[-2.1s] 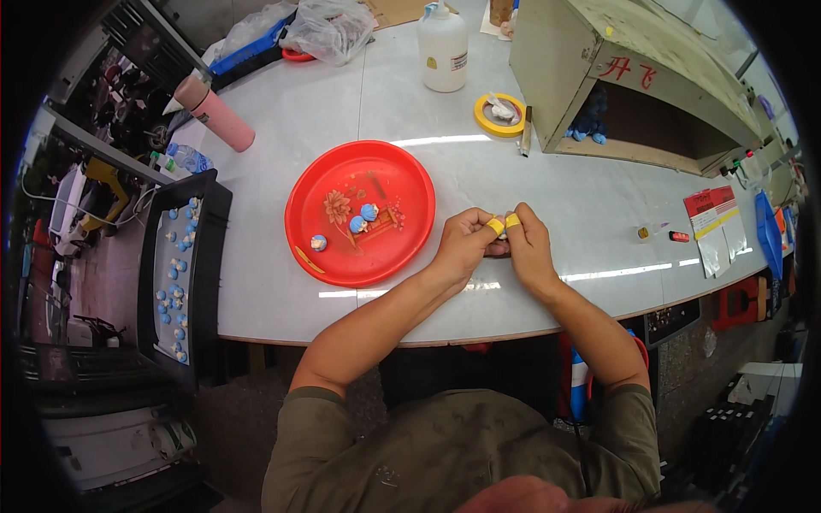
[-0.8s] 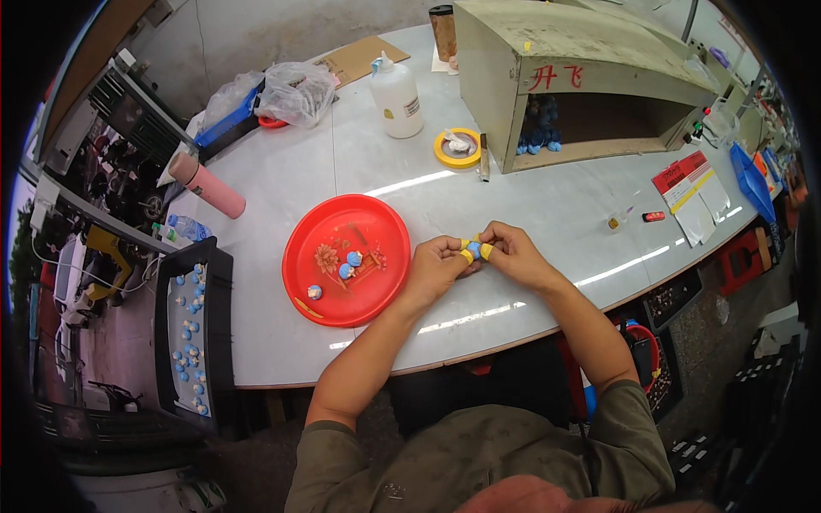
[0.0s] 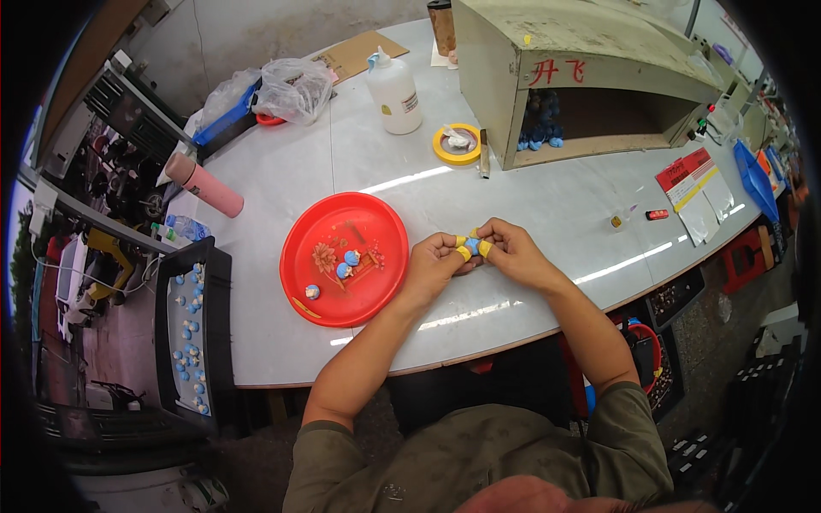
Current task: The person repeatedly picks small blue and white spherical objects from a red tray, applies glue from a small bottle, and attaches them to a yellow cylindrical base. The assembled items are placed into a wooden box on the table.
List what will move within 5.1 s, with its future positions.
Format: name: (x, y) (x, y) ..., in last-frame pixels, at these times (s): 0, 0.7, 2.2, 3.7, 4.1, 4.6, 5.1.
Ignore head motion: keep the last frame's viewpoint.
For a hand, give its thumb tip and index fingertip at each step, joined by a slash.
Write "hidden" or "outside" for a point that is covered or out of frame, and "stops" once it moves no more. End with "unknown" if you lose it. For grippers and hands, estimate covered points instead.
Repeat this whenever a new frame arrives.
small glue bottle with needle tip: (620, 219) (620, 219) (620, 219) (620, 219) (620, 219) (622, 222) (523, 239)
blue and white toy head: (472, 245) (470, 246) (470, 245) hidden (296, 260) stops
blue and white toy head: hidden hidden hidden hidden (471, 245) (464, 252) (472, 265)
left hand: (465, 250)/(466, 243) (466, 252)/(467, 243) (457, 236)/(465, 235) (364, 252)/(347, 228) (462, 242)/(475, 241) (461, 257)/(467, 249) (472, 268)/(478, 258)
right hand: (483, 248)/(476, 241) (482, 250)/(476, 244) (479, 240)/(481, 247) (515, 112)/(526, 101) (486, 251)/(487, 232) (616, 225)/(638, 216) (522, 247)/(524, 224)

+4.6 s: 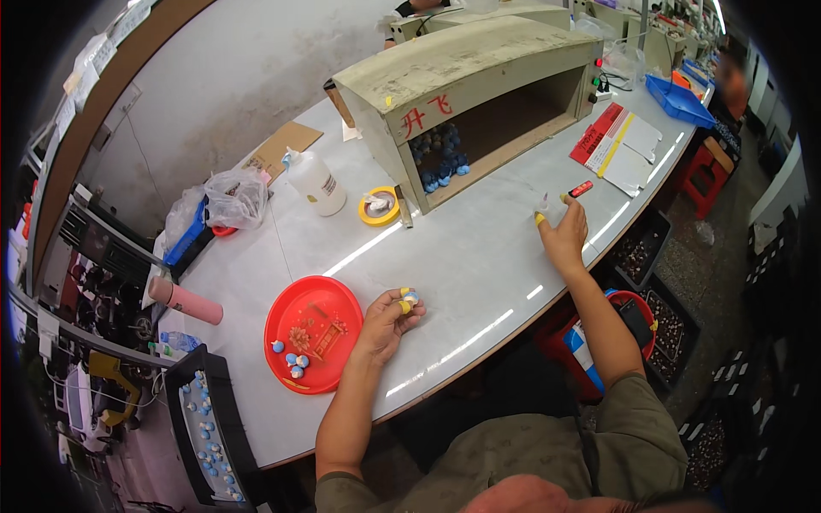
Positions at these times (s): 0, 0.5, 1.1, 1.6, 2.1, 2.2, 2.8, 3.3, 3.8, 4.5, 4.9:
small glue bottle with needle tip: (548, 213) (451, 268) (457, 303) (453, 308) (449, 315) (450, 318) (454, 312) (471, 291) (549, 208) (539, 212) (539, 212)
blue and white toy head: (410, 298) (422, 305) (432, 312) (430, 311) (424, 309) (425, 309) (427, 311) (422, 308) (418, 303) stops
left hand: (409, 303)/(413, 293) (421, 308)/(426, 298) (429, 316)/(434, 306) (429, 314)/(433, 306) (424, 309)/(427, 303) (423, 310)/(427, 303) (425, 310)/(430, 306) (422, 309)/(425, 305) (415, 305)/(415, 297) stops
right hand: (543, 218)/(561, 200) (453, 275)/(449, 255) (448, 308)/(448, 296) (445, 311)/(445, 300) (444, 318)/(443, 307) (444, 320)/(442, 309) (445, 314)/(447, 303) (463, 293)/(466, 278) (544, 213)/(551, 206) (458, 182)/(448, 172) (460, 182)/(452, 178)

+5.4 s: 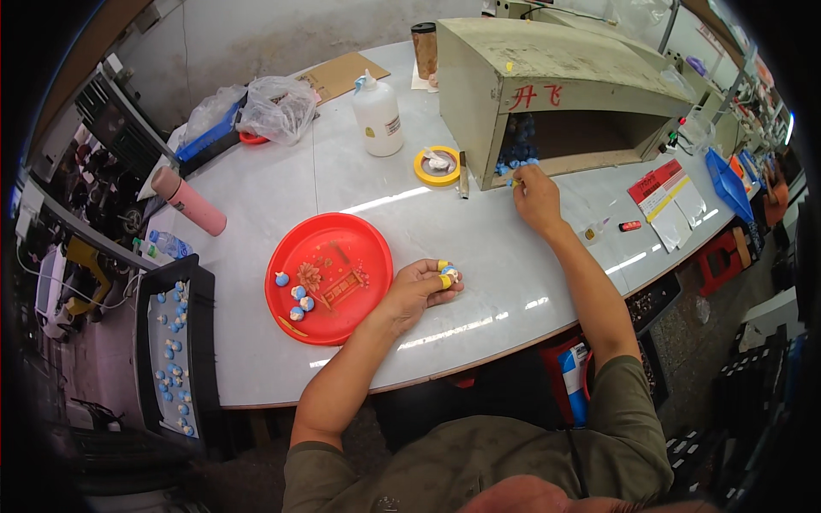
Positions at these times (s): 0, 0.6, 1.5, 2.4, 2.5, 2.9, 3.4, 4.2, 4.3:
left hand: (451, 275)/(450, 267) (447, 268)/(446, 260) (449, 268)/(453, 259) (451, 269)/(452, 260) (452, 269)/(454, 261) (445, 262)/(452, 259) (437, 263)/(443, 266) (445, 265)/(449, 268) (444, 266)/(449, 268)
right hand: (519, 188)/(516, 180) (468, 268)/(465, 257) (470, 266)/(464, 253) (473, 266)/(463, 253) (473, 267)/(464, 254) (461, 264)/(463, 256) (448, 255)/(458, 266) stops

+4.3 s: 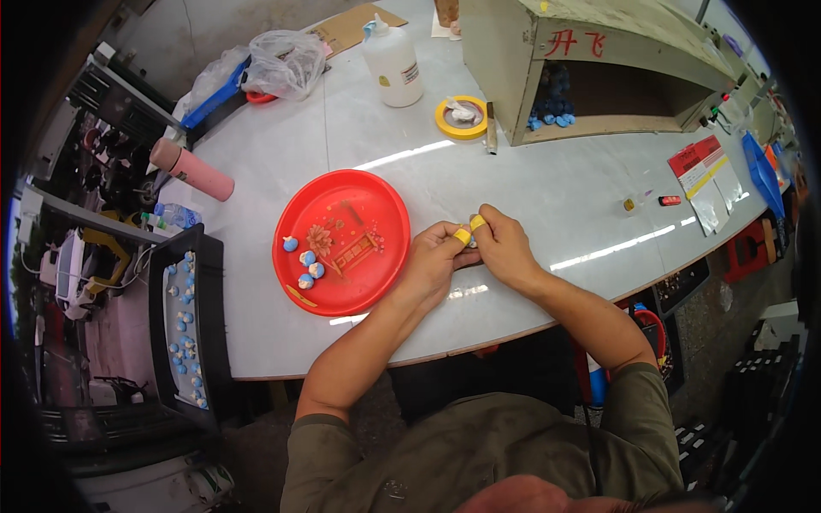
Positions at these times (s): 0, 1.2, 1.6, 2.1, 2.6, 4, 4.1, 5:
blue and white toy head: (471, 240) (471, 227) (473, 233) (471, 232) (472, 229) (403, 208) (384, 207) (317, 252)
left hand: (466, 229)/(472, 232) (465, 232)/(467, 222) (467, 238)/(469, 230) (466, 238)/(468, 230) (463, 233)/(466, 227) (403, 209)/(400, 205) (393, 209)/(387, 203) (382, 237)/(369, 213)
right hand: (477, 220)/(482, 231) (485, 230)/(479, 221) (488, 236)/(481, 231) (485, 236)/(480, 230) (485, 233)/(479, 225) (526, 167)/(528, 158) (535, 157)/(536, 147) (522, 97)/(539, 87)

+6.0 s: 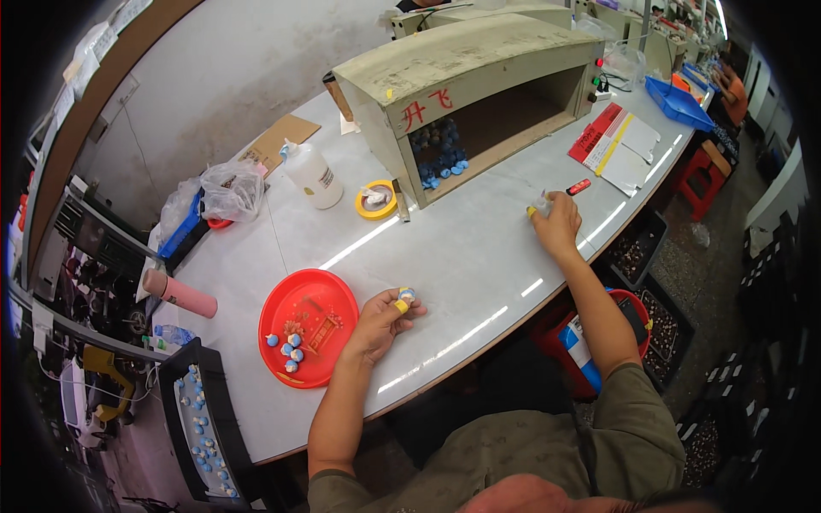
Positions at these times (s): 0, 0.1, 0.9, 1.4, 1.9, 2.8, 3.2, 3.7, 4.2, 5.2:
small glue bottle with needle tip: (541, 209) (538, 209) (453, 303) (445, 308) (445, 313) (447, 311) (444, 310) (498, 246) (548, 208) (535, 211)
blue and white toy head: (407, 296) (410, 299) (424, 311) (425, 312) (422, 308) (422, 308) (423, 309) (413, 303) (409, 299) (399, 290)
left hand: (408, 302)/(414, 293) (411, 305)/(415, 294) (423, 314)/(428, 306) (423, 314)/(429, 308) (420, 306)/(426, 304) (421, 306)/(427, 305) (422, 308)/(428, 306) (411, 302)/(416, 298) (407, 301)/(410, 294) (401, 293)/(398, 285)
right hand: (540, 211)/(556, 192) (532, 212)/(544, 198) (444, 307)/(443, 294) (437, 313)/(436, 300) (438, 314)/(439, 303) (437, 314)/(439, 302) (438, 313)/(438, 299) (492, 251)/(495, 237) (546, 208)/(559, 195) (430, 222)/(425, 206)

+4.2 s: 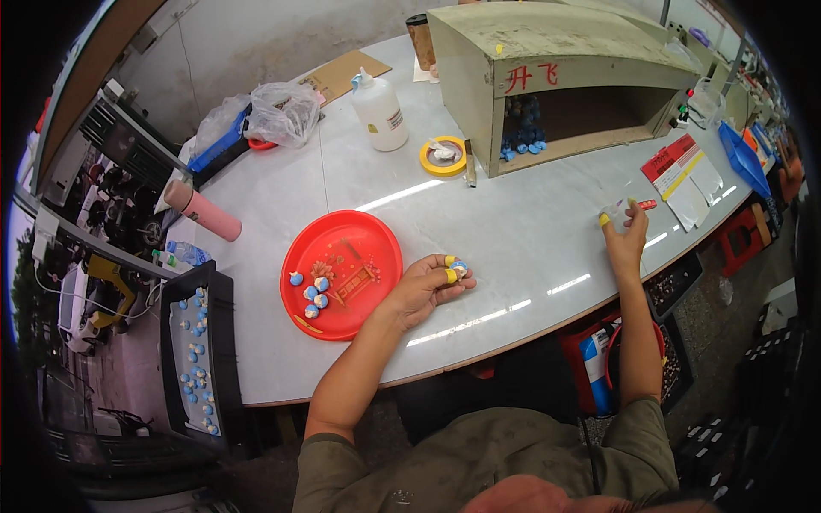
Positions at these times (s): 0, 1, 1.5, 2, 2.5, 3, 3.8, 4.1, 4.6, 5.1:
blue and white toy head: (458, 268) (449, 256) (454, 247) (460, 253) (460, 254) (459, 257) (460, 260) stops
small blue toy cap piece: hidden (496, 185) (463, 241) (465, 251) (465, 253) (463, 256) (462, 257) hidden hidden hidden
left hand: (456, 270)/(460, 263) (452, 259)/(450, 250) (447, 251)/(453, 243) (453, 255)/(458, 248) (453, 258)/(458, 250) (453, 258)/(458, 251) (450, 255)/(456, 257) stops
right hand: (613, 215)/(628, 206) (498, 194)/(496, 175) (468, 250)/(466, 233) (474, 258)/(467, 242) (476, 260)/(471, 246) (476, 261)/(469, 249) (459, 263)/(466, 258) (456, 248)/(462, 258) stops

